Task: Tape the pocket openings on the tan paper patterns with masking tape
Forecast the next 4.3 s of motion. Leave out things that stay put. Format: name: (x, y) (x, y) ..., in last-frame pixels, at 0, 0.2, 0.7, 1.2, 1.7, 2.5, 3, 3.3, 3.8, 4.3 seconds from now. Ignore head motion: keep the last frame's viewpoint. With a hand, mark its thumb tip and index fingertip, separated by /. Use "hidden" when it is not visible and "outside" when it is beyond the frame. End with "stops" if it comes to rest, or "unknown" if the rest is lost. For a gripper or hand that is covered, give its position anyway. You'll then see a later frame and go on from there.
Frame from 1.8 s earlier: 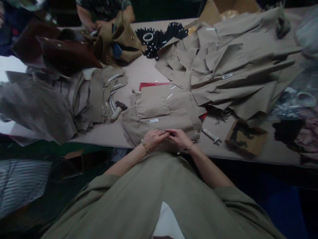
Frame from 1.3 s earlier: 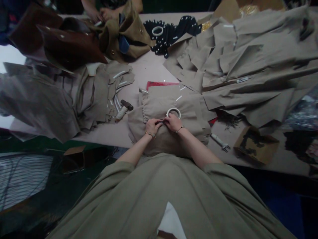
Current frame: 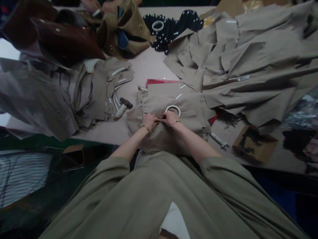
white masking tape roll: (173, 111) (172, 112) (175, 123) (173, 137) (205, 122) hidden hidden (268, 155) (269, 141) (184, 119)
tan pattern panel with pocket: (166, 113) (166, 113) (165, 116) (165, 116) (169, 118) (225, 86) (261, 66) stops
tan pattern panel with pocket: hidden hidden hidden hidden hidden (167, 113) (174, 113) (171, 120) stops
small dark metal plate: hidden hidden hidden hidden hidden hidden hidden hidden (247, 138) (170, 122)
left hand: (159, 122)/(159, 122) (159, 123)/(157, 119) (167, 127)/(168, 121) (169, 136)/(169, 135) (160, 122)/(161, 120) (143, 121)/(141, 120) (162, 127)/(165, 127) (166, 132)/(162, 132) (167, 123)/(162, 120) (166, 125)/(167, 123)
right hand: (161, 121)/(162, 119) (160, 121)/(163, 119) (169, 128)/(168, 118) (170, 136)/(169, 137) (198, 122)/(204, 113) unknown

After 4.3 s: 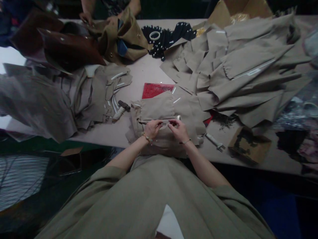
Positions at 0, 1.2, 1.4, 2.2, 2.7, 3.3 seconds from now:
white masking tape roll: (179, 119) (171, 113) (170, 113) (170, 113) (170, 120) (163, 137)
tan pattern panel with pocket: (168, 119) (166, 119) (166, 120) (166, 120) (241, 55) (241, 55)
small dark metal plate: (166, 122) (158, 121) stops
left hand: (162, 126)/(163, 124) (157, 123)/(157, 122) (157, 123)/(157, 122) (155, 123)/(156, 122) (160, 125)/(160, 116) (163, 138)/(163, 133)
right hand: (167, 124)/(167, 122) (160, 121)/(159, 121) (159, 121)/(159, 121) (158, 121)/(160, 121) (163, 126)/(160, 121) (166, 137)/(164, 137)

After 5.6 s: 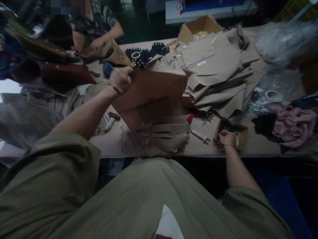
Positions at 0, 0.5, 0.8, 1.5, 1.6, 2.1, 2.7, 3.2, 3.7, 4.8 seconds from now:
white masking tape roll: (233, 139) (229, 133) (197, 128) (153, 107) (153, 107) (153, 108) (153, 107) (153, 108) (153, 107) (150, 130)
tan pattern panel with pocket: (152, 95) (147, 95) (148, 122) (147, 123) (147, 123) (147, 123) (147, 123) (147, 123) (146, 122) (219, 55)
small dark metal plate: hidden hidden (186, 130) (143, 117) (143, 117) (144, 117) (144, 117) (144, 117) (144, 117) (140, 117)
left hand: (128, 66)/(129, 66) (137, 124)/(143, 120) (151, 149)/(153, 140) (141, 120)/(142, 118) (142, 120)/(143, 118) (143, 119)/(144, 118) (144, 120)/(145, 118) (142, 119)/(144, 119) (143, 119)/(144, 120) (146, 132)/(146, 133)
right hand: (219, 135)/(219, 135) (225, 133)/(225, 131) (188, 129)/(189, 130) (147, 116)/(147, 117) (146, 117)/(147, 117) (147, 118)/(147, 118) (147, 118)/(147, 117) (146, 118)/(147, 117) (145, 119)/(147, 117) (149, 133)/(148, 126)

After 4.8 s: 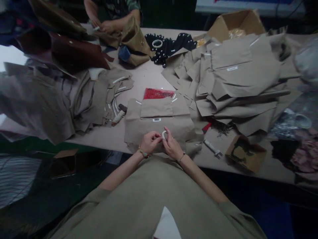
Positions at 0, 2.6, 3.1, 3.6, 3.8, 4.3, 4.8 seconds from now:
white masking tape roll: (164, 135) (251, 161) (253, 162) (253, 158) (247, 147) (170, 127) (169, 115)
tan pattern panel with pocket: hidden (168, 121) (176, 86) (166, 106) (163, 124) stops
small dark metal plate: hidden hidden hidden hidden (230, 142) (164, 128) (158, 121)
left hand: (160, 137)/(161, 138) (166, 139)/(166, 137) (176, 53)/(174, 53) (152, 133)/(154, 133) (154, 152)/(155, 150) (162, 133)/(164, 131) (155, 123)/(156, 122)
right hand: (163, 139)/(163, 130) (233, 152)/(234, 152) (237, 152)/(239, 153) (246, 152)/(248, 153) (228, 145)/(228, 143) (163, 131)/(163, 126) (160, 122)/(159, 122)

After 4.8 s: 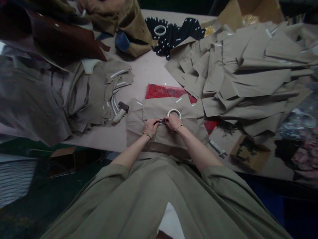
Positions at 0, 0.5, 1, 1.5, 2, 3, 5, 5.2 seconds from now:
white masking tape roll: (174, 115) (174, 115) (174, 115) (174, 112) (174, 126) (198, 123) (226, 143) (187, 145)
tan pattern panel with pocket: (165, 123) (165, 123) (165, 124) (164, 122) (166, 125) (166, 124) (245, 81) (245, 81)
small dark metal plate: hidden hidden hidden hidden hidden hidden (214, 141) (179, 146)
left hand: (158, 123)/(160, 122) (160, 124)/(161, 122) (159, 123)/(160, 122) (160, 124)/(158, 121) (169, 129)/(169, 121) (163, 127)/(163, 125) (172, 158)/(174, 152) (180, 153)/(181, 149)
right hand: (164, 122)/(163, 121) (163, 122)/(163, 121) (163, 122)/(163, 120) (162, 125)/(165, 120) (172, 132)/(172, 118) (194, 121)/(198, 114) (216, 146)/(214, 143) (178, 150)/(176, 145)

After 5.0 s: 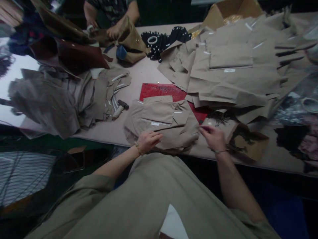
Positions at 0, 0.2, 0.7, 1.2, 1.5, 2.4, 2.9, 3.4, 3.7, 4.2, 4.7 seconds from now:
white masking tape roll: (211, 127) (172, 130) (169, 120) (170, 121) (168, 109) stops
small dark metal plate: (200, 127) (165, 131) (155, 122) (156, 122) (156, 114) stops
left hand: (159, 141)/(162, 138) (165, 137)/(167, 135) (149, 122)/(150, 119) (153, 124)/(154, 124) (153, 115)/(153, 116) (146, 114)/(148, 113) (150, 114)/(151, 114) (153, 115)/(154, 115) stops
right hand: (201, 131)/(201, 129) (164, 134)/(163, 131) (158, 124)/(158, 124) (157, 125)/(158, 124) (157, 116)/(157, 116) stops

